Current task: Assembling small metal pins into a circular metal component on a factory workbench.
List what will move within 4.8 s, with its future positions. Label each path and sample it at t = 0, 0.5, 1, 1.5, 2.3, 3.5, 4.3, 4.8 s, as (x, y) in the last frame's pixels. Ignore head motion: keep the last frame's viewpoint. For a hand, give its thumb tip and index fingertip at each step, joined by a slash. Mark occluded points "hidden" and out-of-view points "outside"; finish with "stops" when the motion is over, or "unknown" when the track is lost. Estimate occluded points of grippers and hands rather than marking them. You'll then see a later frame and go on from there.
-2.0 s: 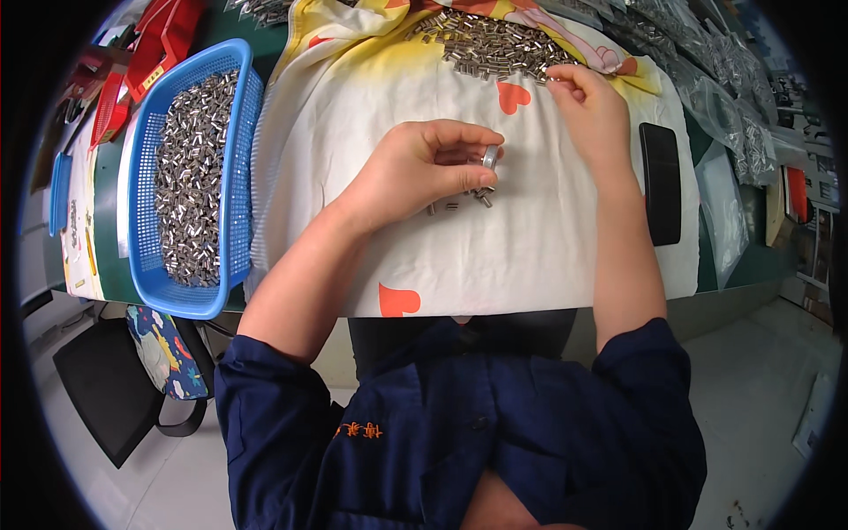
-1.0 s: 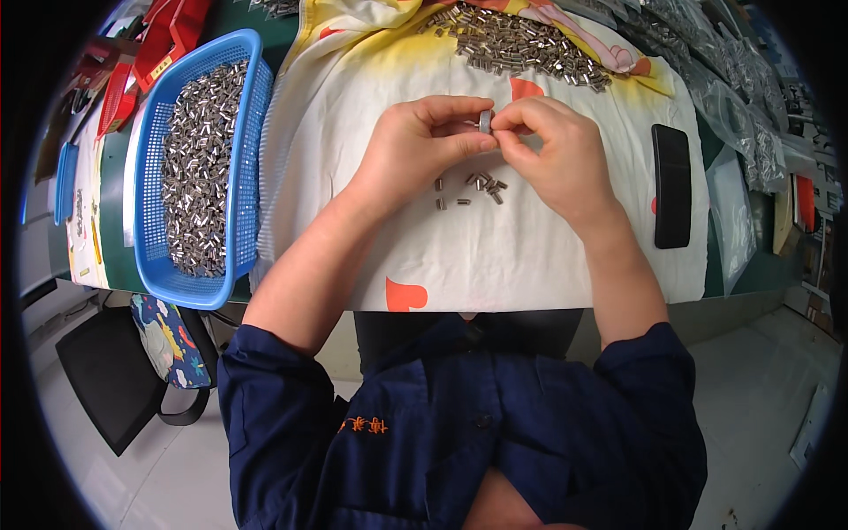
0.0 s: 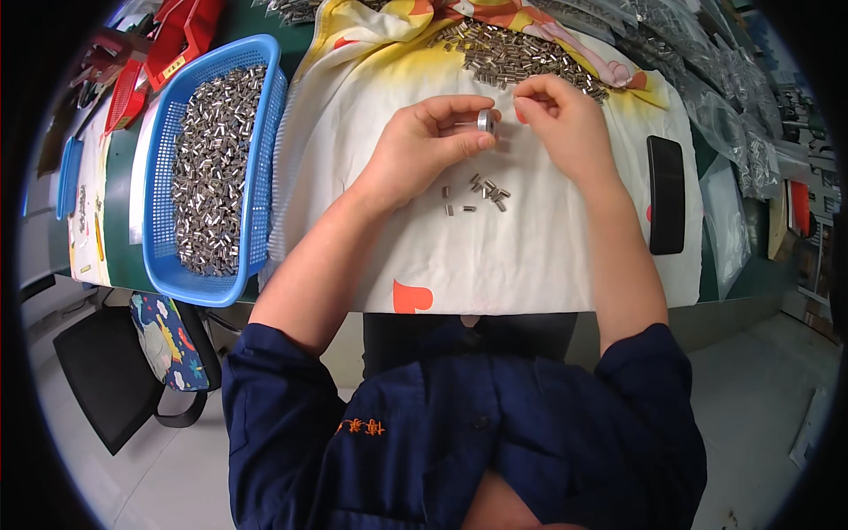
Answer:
silver metal ring: (485, 121) (495, 134) (504, 149) (514, 163) (494, 127) (501, 138) (493, 129) (491, 135)
small metal pin: hidden hidden hidden (518, 81) (502, 132) hidden hidden hidden
left hand: (489, 140)/(492, 110) (490, 142)/(490, 112) (490, 148)/(487, 119) (505, 183)/(514, 151) (495, 146)/(495, 116) (501, 155)/(505, 125) (494, 147)/(491, 117) (497, 153)/(497, 121)
right hand: (521, 102)/(516, 96) (509, 132)/(508, 125) (508, 136)/(508, 130) (524, 93)/(519, 85) (512, 136)/(511, 129) (531, 91)/(531, 89) (511, 136)/(509, 127) (509, 107)/(504, 83)

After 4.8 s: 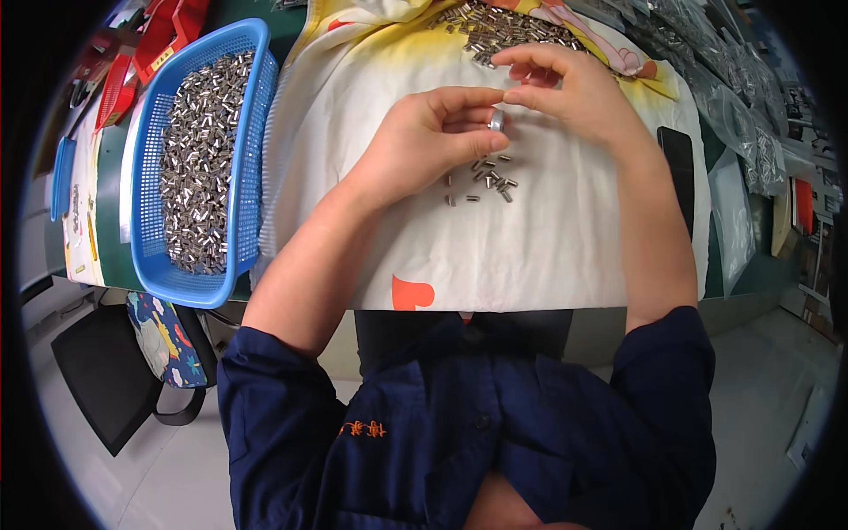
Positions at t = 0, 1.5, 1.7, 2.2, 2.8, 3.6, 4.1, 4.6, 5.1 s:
silver metal ring: (497, 121) (503, 121) (516, 142) (513, 135) (511, 126) (500, 111) (506, 120) (526, 150) (501, 109)
small metal pin: hidden hidden hidden hidden hidden (510, 119) (493, 124) hidden hidden
left hand: (504, 139)/(503, 106) (506, 139)/(503, 107) (516, 160)/(518, 129) unknown
right hand: (516, 91)/(510, 67) (524, 126)/(526, 122) (537, 100)/(534, 92) (538, 75)/(536, 75) (536, 80)/(534, 82) (522, 119)/(520, 111) (523, 127)/(521, 115) (519, 66)/(521, 63) (521, 120)/(519, 108)

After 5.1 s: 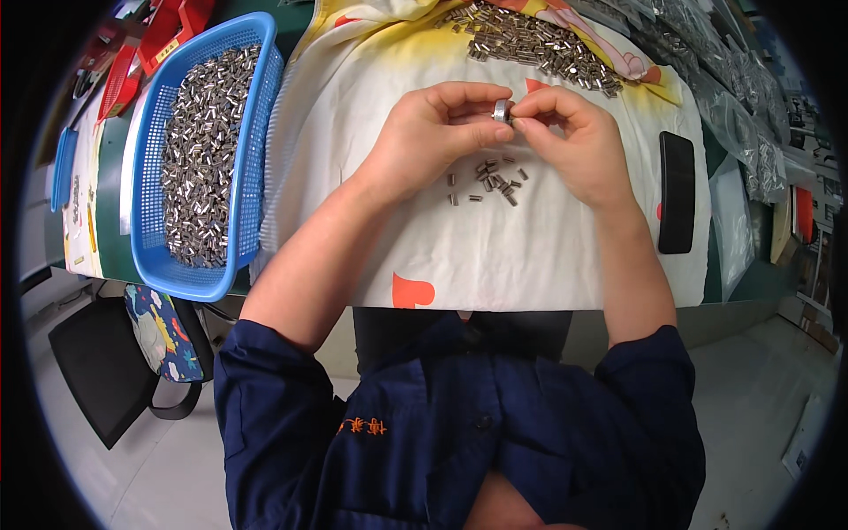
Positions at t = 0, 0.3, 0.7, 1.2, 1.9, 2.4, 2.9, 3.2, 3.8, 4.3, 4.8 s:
silver metal ring: (502, 110) (501, 116) (519, 145) (505, 119) (505, 128) (508, 120) (499, 109) (502, 115) (518, 144) (504, 114) (504, 120)
small metal pin: hidden hidden (546, 68) (534, 103) hidden hidden hidden hidden hidden hidden hidden
left hand: (505, 129)/(506, 99) (505, 136)/(500, 105) (518, 165)/(525, 134) (507, 138)/(509, 106) (509, 147)/(509, 116) (510, 138)/(515, 109) (503, 126)/(504, 97) (502, 133)/(500, 103) (515, 166)/(522, 133) (506, 135)/(507, 104) (504, 138)/(501, 107)
right hand: (522, 122)/(520, 110) (526, 129)/(528, 120) (552, 78)/(549, 74) (540, 112)/(537, 106) (524, 135)/(524, 126) (543, 73)/(546, 76) (525, 119)/(521, 112) (519, 125)/(521, 118) (559, 74)/(555, 67) (529, 119)/(522, 111) (520, 132)/(521, 124)

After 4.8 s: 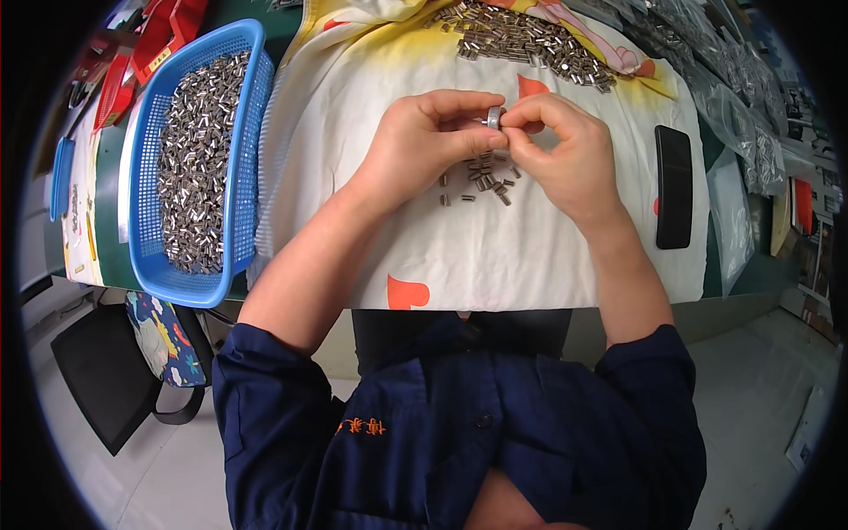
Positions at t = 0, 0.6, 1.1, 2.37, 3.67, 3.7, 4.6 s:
silver metal ring: (496, 118) (517, 165) (505, 135) (493, 119) (490, 108) stops
left hand: (496, 136)/(493, 105) (508, 185)/(518, 151) (504, 157)/(510, 124) (497, 142)/(496, 109) (495, 125)/(490, 95) stops
right hand: (512, 130)/(513, 122) (512, 61)/(510, 51) (535, 91)/(532, 86) (509, 131)/(510, 121) (515, 119)/(515, 111) (516, 123)/(514, 115) (511, 117)/(511, 109)

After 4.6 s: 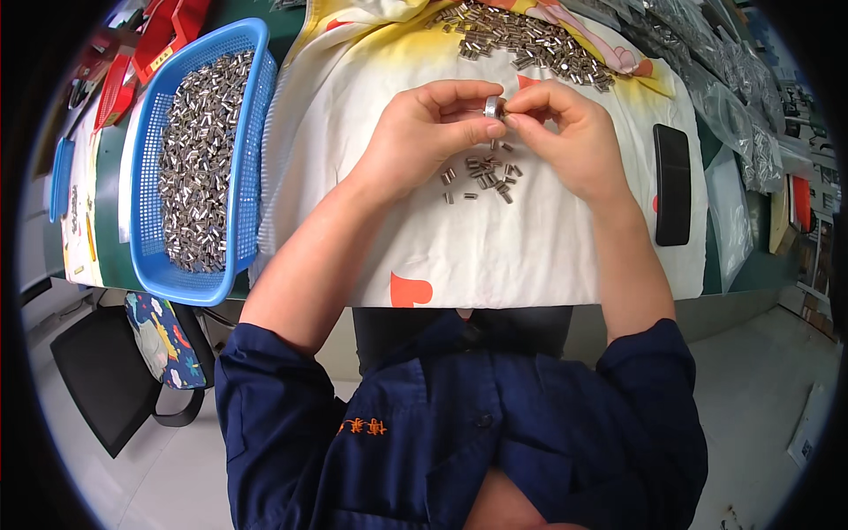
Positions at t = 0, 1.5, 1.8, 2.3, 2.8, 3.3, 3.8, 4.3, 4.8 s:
silver metal ring: (493, 107) (498, 112) (495, 114) (511, 137) (492, 106) (493, 109) (509, 126) (494, 106) (502, 117)
small metal pin: hidden hidden hidden (524, 63) (503, 113) (482, 113) hidden hidden hidden
left hand: (497, 124)/(495, 93) (500, 131)/(501, 99) (499, 134)/(495, 102) (513, 159)/(519, 129) (497, 124)/(495, 93) (500, 131)/(498, 100) (507, 146)/(511, 115) (498, 124)/(497, 93) (503, 133)/(500, 103)
right hand: (513, 116)/(514, 108) (519, 126)/(516, 118) (515, 128)/(520, 119) (540, 64)/(533, 51) (517, 113)/(509, 102) (517, 121)/(516, 113) (522, 58)/(514, 51) (515, 114)/(510, 107) (519, 124)/(520, 115)

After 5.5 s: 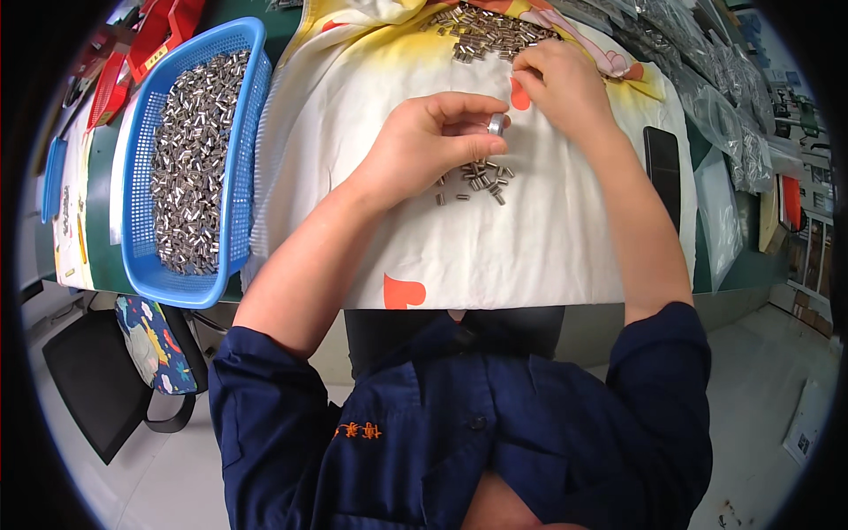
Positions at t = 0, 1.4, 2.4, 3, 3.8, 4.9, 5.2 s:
silver metal ring: (497, 125) (501, 138) (488, 114) (486, 117) (479, 108) (501, 137) (498, 123)
left hand: (498, 145)/(501, 116) (504, 159)/(509, 127) (489, 129)/(491, 98) (490, 134)/(488, 103) (487, 129)/(490, 98) (503, 153)/(505, 123) (500, 141)/(502, 111)
right hand: (521, 72)/(521, 69) (523, 70)/(516, 62) (513, 119)/(505, 110) (504, 125)/(507, 121) (516, 88)/(512, 83) (540, 77)/(542, 76) (529, 68)/(533, 69)

